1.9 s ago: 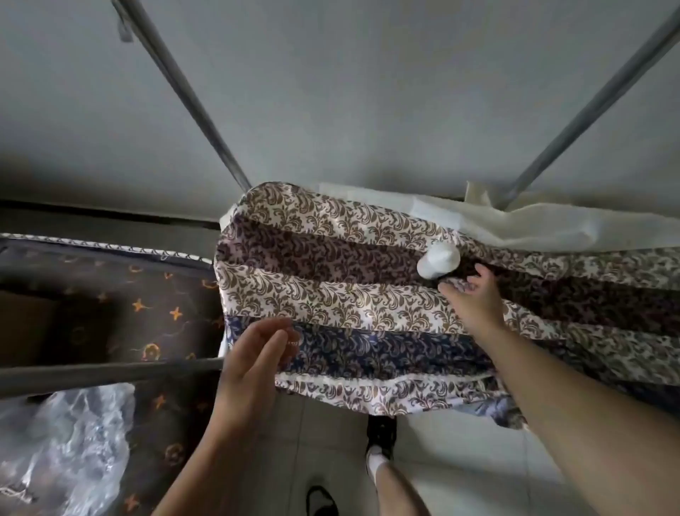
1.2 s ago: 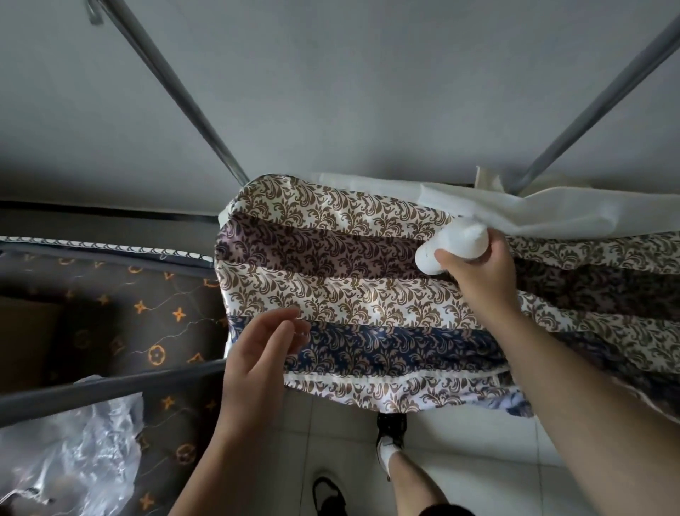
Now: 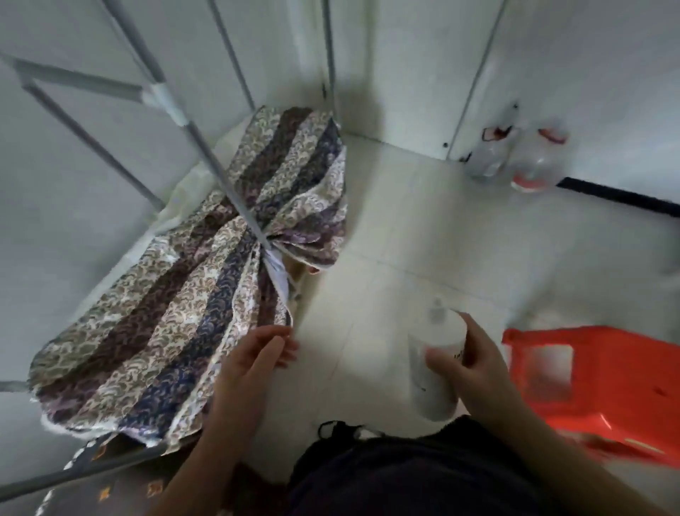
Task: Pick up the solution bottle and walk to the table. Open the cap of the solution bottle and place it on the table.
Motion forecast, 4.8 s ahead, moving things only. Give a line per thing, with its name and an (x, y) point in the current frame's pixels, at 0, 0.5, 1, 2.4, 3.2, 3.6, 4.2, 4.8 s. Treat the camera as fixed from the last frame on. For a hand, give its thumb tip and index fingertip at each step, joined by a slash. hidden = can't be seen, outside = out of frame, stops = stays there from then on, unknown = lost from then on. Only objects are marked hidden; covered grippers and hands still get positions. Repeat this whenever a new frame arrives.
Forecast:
white contact lens solution bottle: (437, 364) outside outside hidden outside outside outside outside
small white bottle cap: (437, 310) outside outside hidden outside outside hidden hidden
left hand: (276, 341)/(292, 335) (623, 400)/(664, 416) outside unknown
right hand: (424, 354)/(427, 318) outside outside unknown

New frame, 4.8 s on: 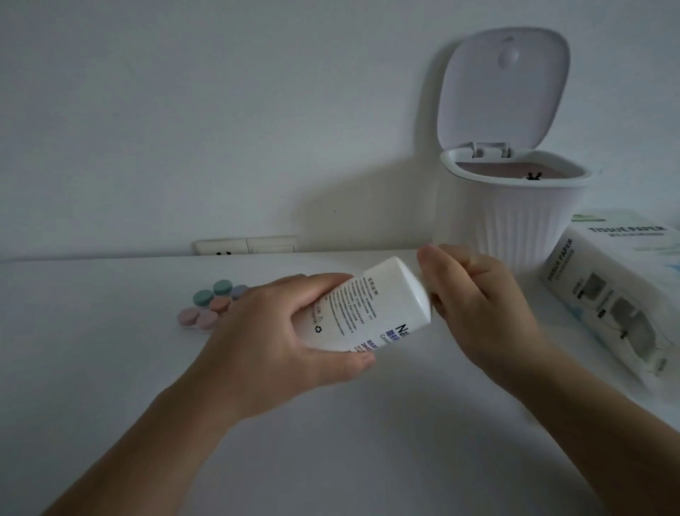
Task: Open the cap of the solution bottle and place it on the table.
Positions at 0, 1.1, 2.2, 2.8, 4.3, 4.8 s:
white contact lens solution bottle: (363, 310) (349, 308) (347, 304) (307, 270) (118, 282) (140, 292)
small white bottle cap: hidden (419, 281) (427, 272) (431, 270) (389, 289) (389, 292)
left hand: (371, 365)/(365, 289) (357, 362)/(350, 289) (352, 354)/(348, 286) (331, 301)/(309, 259) (141, 290)/(124, 269) (162, 303)/(144, 279)
right hand: (424, 250)/(450, 296) (422, 277)/(421, 270) (420, 272)/(413, 257) (424, 266)/(435, 258) (379, 294)/(385, 273) (317, 303)/(317, 291)

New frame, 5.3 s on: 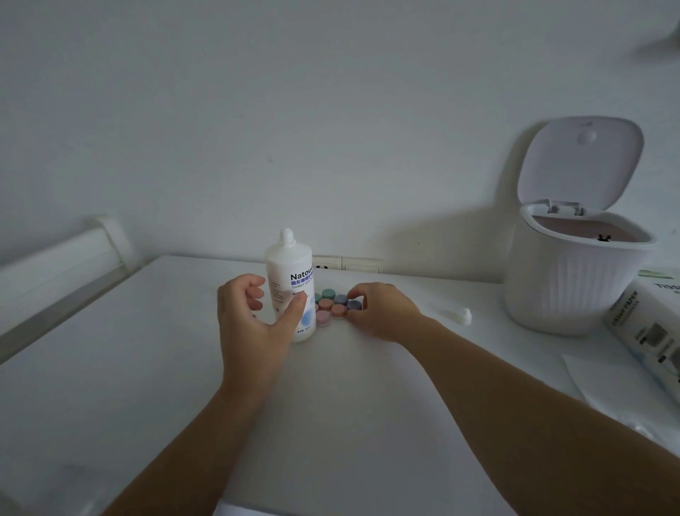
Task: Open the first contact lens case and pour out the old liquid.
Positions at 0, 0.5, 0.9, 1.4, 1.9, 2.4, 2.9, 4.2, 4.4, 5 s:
white contact lens case base: (347, 304) (416, 337) (459, 366) (458, 378) stops
purple lens case lid: (354, 305) (425, 337) (468, 363) (468, 375) (472, 376) (472, 375) (473, 375) (494, 350) hidden hidden
purple lens case lid: (341, 299) (403, 332) (441, 365) (441, 372) stops
left hand: (298, 298)/(262, 283) (416, 335)/(408, 306) (454, 376)/(447, 365) (452, 387)/(448, 371) (455, 389)/(453, 372) (456, 394)/(453, 371) (455, 392)/(452, 369) (454, 390)/(450, 371) (456, 390)/(453, 370) (444, 385)/(451, 371)
right hand: (350, 305)/(348, 298) (413, 341)/(411, 337) (455, 369)/(455, 358) (456, 384)/(465, 378) (463, 385)/(454, 368) (459, 380)/(457, 361) (463, 377)/(458, 367) (490, 354)/(478, 333) (481, 373)/(469, 354) (465, 384)/(470, 377)

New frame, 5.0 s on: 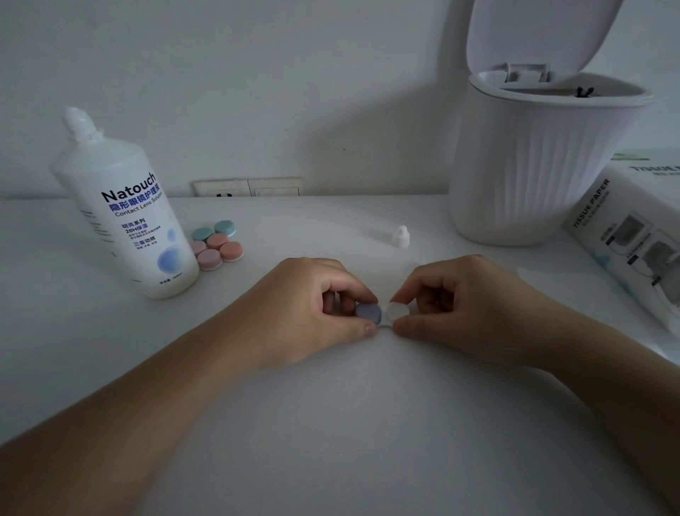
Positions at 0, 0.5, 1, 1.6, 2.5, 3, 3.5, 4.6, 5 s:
white contact lens case base: (382, 316) (381, 319) (381, 320) (379, 320) (378, 319) (378, 318) (380, 316) (391, 290) (441, 164)
purple lens case lid: (368, 313) (366, 312) (366, 318) (365, 318) (326, 267) (333, 286) stops
left hand: (370, 328)/(378, 308) (383, 326)/(367, 318) (372, 328)/(385, 301) (378, 337)/(385, 299) (334, 276)/(331, 263) (347, 301)/(346, 268) (380, 337)/(373, 315) (385, 305)/(382, 295) (430, 167)/(428, 163)
right hand: (395, 323)/(401, 313) (390, 334)/(403, 321) (393, 327)/(391, 311) (393, 328)/(391, 312) (393, 327)/(395, 317) (393, 325)/(393, 313) (394, 322)/(390, 308) (565, 296)/(560, 309) (544, 285)/(544, 299)

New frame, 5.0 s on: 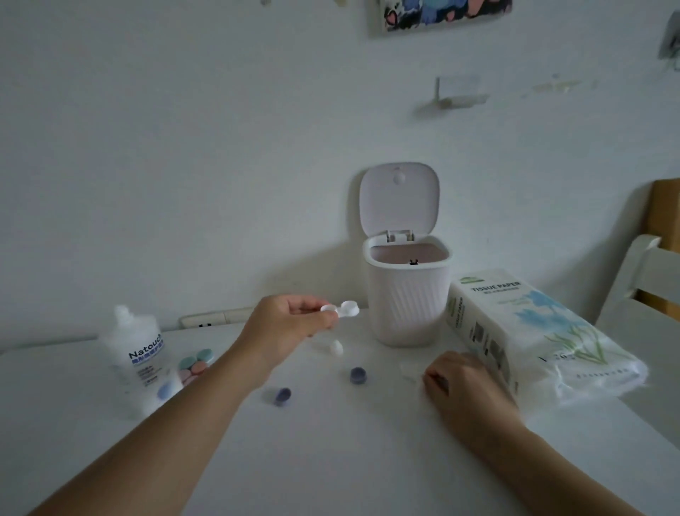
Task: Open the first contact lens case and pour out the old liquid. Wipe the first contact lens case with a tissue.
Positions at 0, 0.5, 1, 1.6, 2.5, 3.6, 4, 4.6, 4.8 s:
white contact lens case base: (340, 310) (377, 227) (384, 240) hidden hidden (328, 334) (309, 350) (303, 363) (307, 363)
white tissue sheet: (414, 378) (414, 378) (414, 378) (414, 378) (414, 378) (391, 343) (326, 342) (326, 391) (325, 398)
left hand: (333, 313)/(333, 309) (371, 237)/(369, 225) (375, 235)/(377, 243) (370, 216)/(379, 232) (375, 218)/(381, 235) (321, 344)/(322, 326) (306, 364)/(309, 336) (313, 381)/(314, 351) (311, 371)/(315, 346)
right hand: (426, 376)/(429, 386) (425, 368)/(428, 378) (428, 369)/(431, 380) (430, 368)/(431, 379) (428, 368)/(431, 379) (406, 332)/(399, 336) (335, 332)/(324, 338) (321, 361)/(318, 377) (313, 369)/(312, 385)

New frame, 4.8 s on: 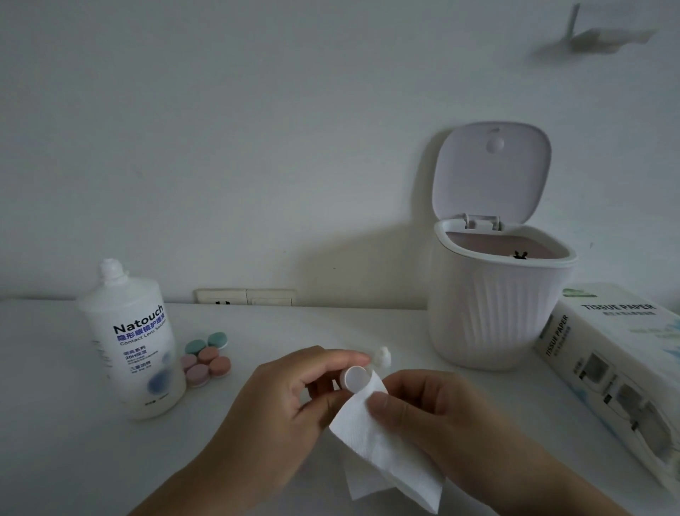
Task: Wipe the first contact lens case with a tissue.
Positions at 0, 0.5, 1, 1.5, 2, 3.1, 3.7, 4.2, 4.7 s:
white contact lens case base: (356, 379) (355, 378) (350, 382) (331, 367) (337, 390) (358, 386) (351, 362) (346, 361) (351, 370)
white tissue sheet: (388, 445) (389, 449) (390, 431) (399, 381) (375, 428) (395, 468) (438, 343) (489, 403) (519, 476)
left hand: (361, 391)/(372, 356) (354, 397)/(370, 358) (364, 403)/(365, 373) (334, 364)/(346, 317) (359, 409)/(366, 376) (364, 410)/(380, 381) (355, 376)/(347, 352) (347, 369)/(343, 334) (353, 379)/(345, 362)
right hand: (370, 392)/(358, 411) (371, 391)/(367, 420) (379, 384)/(365, 410) (411, 353)/(390, 354) (373, 388)/(358, 401) (374, 412)/(377, 443) (451, 328)/(441, 323) (502, 391)/(487, 400) (496, 415)/(489, 412)

